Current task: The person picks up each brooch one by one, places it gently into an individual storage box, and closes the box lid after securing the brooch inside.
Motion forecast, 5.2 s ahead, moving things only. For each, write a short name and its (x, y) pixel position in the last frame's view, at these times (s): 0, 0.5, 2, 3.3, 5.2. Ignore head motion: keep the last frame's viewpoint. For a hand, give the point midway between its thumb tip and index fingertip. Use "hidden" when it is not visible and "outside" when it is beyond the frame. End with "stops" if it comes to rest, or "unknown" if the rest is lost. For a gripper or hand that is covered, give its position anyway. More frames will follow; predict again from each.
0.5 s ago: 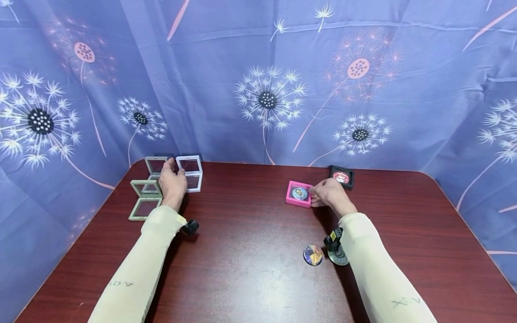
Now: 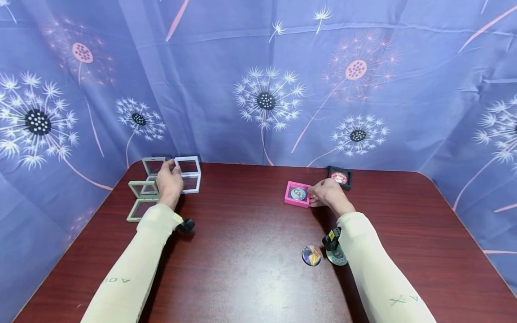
white hinged display box: (188, 174) (190, 176) (205, 183) (220, 195) (240, 212)
left hand: (177, 163) (180, 164) (197, 171) (212, 181) (233, 194)

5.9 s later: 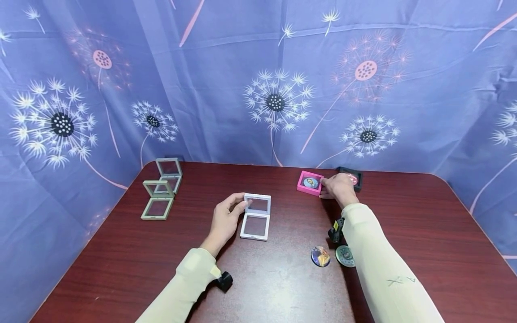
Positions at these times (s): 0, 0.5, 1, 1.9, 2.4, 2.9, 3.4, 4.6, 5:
white hinged display box: (256, 217) (262, 221) (267, 225) (267, 226) (269, 226) (270, 226) (272, 227) stops
left hand: (251, 198) (257, 203) (263, 206) (264, 207) (264, 208) (265, 208) (266, 209) stops
right hand: (327, 183) (328, 183) (325, 181) (327, 189) (322, 195) (317, 210) (316, 226) (321, 251) (321, 254)

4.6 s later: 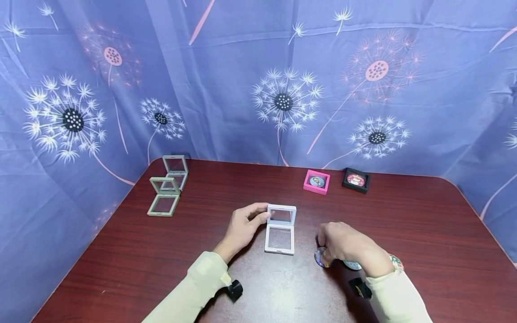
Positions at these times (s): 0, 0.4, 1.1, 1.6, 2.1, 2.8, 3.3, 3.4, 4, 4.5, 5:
blue and yellow round brooch: (323, 258) (322, 257) (320, 253) (314, 244) (306, 237) (295, 235) (290, 236) (289, 236) (285, 239) stops
right hand: (327, 253) (327, 255) (323, 247) (319, 239) (311, 231) (299, 229) (295, 230) (294, 230) (291, 233) stops

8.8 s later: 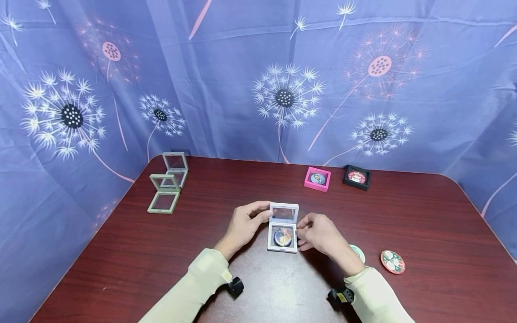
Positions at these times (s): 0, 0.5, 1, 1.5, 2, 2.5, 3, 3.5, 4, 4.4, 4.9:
left hand: (275, 209) (275, 209) (275, 209) (275, 209) (275, 210) (275, 210) (275, 211) (276, 214) (277, 218) (276, 224) (276, 230)

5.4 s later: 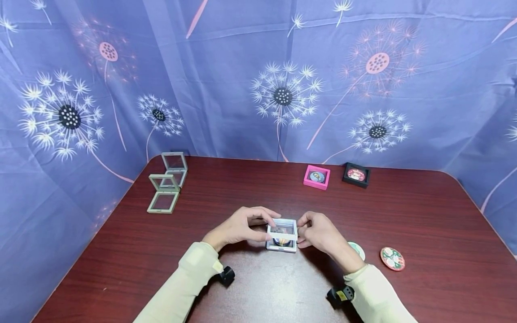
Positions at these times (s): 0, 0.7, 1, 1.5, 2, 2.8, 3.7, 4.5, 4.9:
left hand: (275, 233) (271, 213) (272, 222) (273, 225) stops

